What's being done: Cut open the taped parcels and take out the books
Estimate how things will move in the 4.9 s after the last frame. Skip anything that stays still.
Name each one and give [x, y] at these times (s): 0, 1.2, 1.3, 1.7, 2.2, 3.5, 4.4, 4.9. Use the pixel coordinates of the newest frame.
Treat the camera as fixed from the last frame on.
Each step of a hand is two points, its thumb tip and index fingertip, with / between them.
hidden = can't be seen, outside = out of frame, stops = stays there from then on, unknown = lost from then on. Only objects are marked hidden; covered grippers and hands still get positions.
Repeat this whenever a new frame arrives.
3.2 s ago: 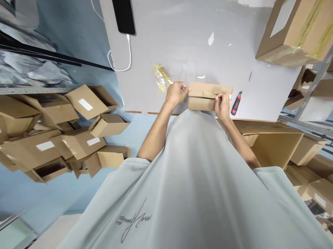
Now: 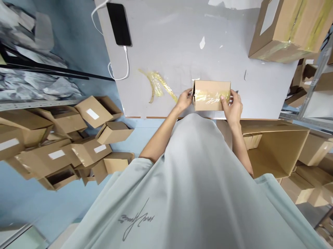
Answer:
yellow tape strip: [211, 98] [199, 99] [199, 99] [199, 100] [198, 102] [205, 102] [214, 102] [230, 100]
right hand: [222, 96]/[228, 89] [191, 88]/[194, 92] [192, 86]/[194, 91] [193, 88]/[193, 91] [191, 91]/[192, 95] [204, 100]/[199, 100] [219, 107]/[215, 107] [237, 103]/[231, 104]

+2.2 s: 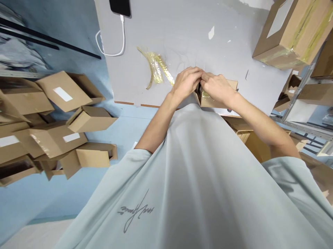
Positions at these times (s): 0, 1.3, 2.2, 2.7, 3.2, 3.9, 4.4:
small cardboard box: [218, 93] [221, 95] [221, 92] [219, 93] [229, 95] [220, 93] [207, 87]
yellow tape strip: [206, 94] [211, 95] [216, 97] [229, 98] [248, 98] [239, 96] [270, 92]
left hand: [204, 79]/[207, 79] [210, 80]/[210, 80] [210, 77]/[209, 74] [222, 86]/[220, 78] [232, 96]/[230, 82] [230, 107]/[232, 91] [216, 107]/[217, 91]
right hand: [199, 81]/[198, 87] [211, 93]/[204, 93] [223, 103]/[219, 102] [240, 100]/[234, 101] [261, 96]/[257, 96] [253, 92]/[246, 88] [274, 90]/[268, 91]

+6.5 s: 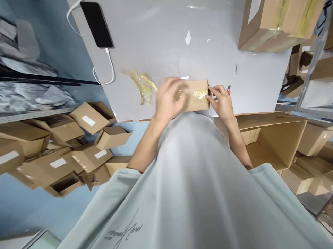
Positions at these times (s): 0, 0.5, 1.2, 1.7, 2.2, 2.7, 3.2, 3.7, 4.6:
yellow tape strip: [199, 95] [199, 98] [200, 94] [202, 95] [204, 95] [205, 96] [203, 96] [197, 106] [141, 90]
left hand: [188, 93]/[184, 81] [208, 111]/[205, 84] [209, 111]/[206, 84] [210, 110]/[207, 84] [211, 110]/[208, 85] [211, 108]/[209, 86] [206, 117]/[203, 88] [201, 109]/[202, 92] [133, 89]/[127, 87]
right hand: [205, 95]/[204, 88] [211, 95]/[203, 91] [205, 93]/[204, 90] [202, 92]/[204, 89] [208, 87]/[206, 91] [207, 93]/[206, 93] [205, 92]/[204, 92] [193, 111]/[191, 112] [195, 100]/[195, 96]

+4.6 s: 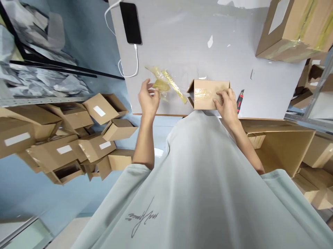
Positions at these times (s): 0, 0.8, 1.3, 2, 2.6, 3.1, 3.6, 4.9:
small cardboard box: [211, 95] [211, 94] [211, 95] [211, 97] [212, 97] [199, 95] [218, 92] [217, 97]
yellow tape strip: [161, 86] [169, 88] stops
left hand: [160, 83]/[154, 81] [197, 92]/[195, 91] [197, 93]/[197, 92] [196, 94]/[198, 94] [194, 94]/[192, 87] [189, 95]/[187, 89] unknown
right hand: [214, 99]/[214, 95] [195, 93]/[192, 88] [192, 92]/[192, 91] [193, 94]/[193, 95] [216, 95]/[216, 92] [217, 96]/[217, 99] [232, 98]/[238, 95] [229, 106]/[226, 103]

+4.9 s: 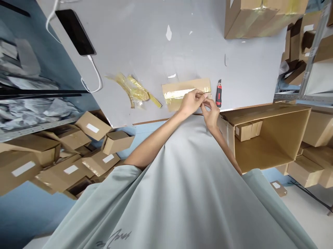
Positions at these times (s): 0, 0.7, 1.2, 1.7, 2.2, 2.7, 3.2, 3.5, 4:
yellow tape strip: [187, 97] [155, 108] [131, 95] [135, 92] stops
yellow tape strip: [182, 92] [191, 92] [196, 90] [200, 91] [202, 91] [202, 92] [197, 93] [204, 87] [257, 60]
left hand: [205, 96]/[204, 95] [137, 109]/[136, 112] [120, 103]/[123, 101] [162, 95]/[164, 100] [166, 93]/[165, 99] [168, 90]/[168, 98] [172, 90]/[168, 98] [168, 88]/[166, 96] [173, 88]/[162, 81]
right hand: [202, 102]/[200, 100] [207, 96]/[205, 95] [208, 96]/[208, 96] [163, 97]/[163, 93] [161, 98]/[164, 94] [166, 96]/[169, 99] [171, 101]/[173, 102] [210, 83]/[212, 87] [275, 68]/[267, 71]

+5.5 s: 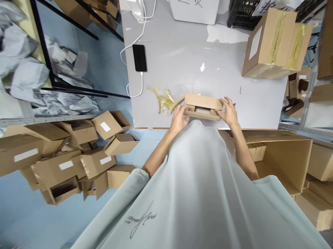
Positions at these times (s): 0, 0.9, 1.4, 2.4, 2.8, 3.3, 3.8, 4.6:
small cardboard box: [203, 108] [204, 107] [202, 111] [203, 107] [203, 105] [183, 98] stops
book with colorful cover: [203, 111] [204, 105] [201, 107] [203, 104] [201, 102] [211, 97] [209, 112] [261, 109]
translucent white wrapping bag: [203, 111] [204, 105] [202, 107] [203, 104] [201, 102] [214, 103] [202, 95] hidden
left hand: [188, 115]/[190, 109] [195, 117]/[193, 110] [190, 121]/[185, 106] [196, 110]/[200, 99] [195, 101]/[200, 101] [199, 105]/[195, 103] [175, 94]/[183, 90] unknown

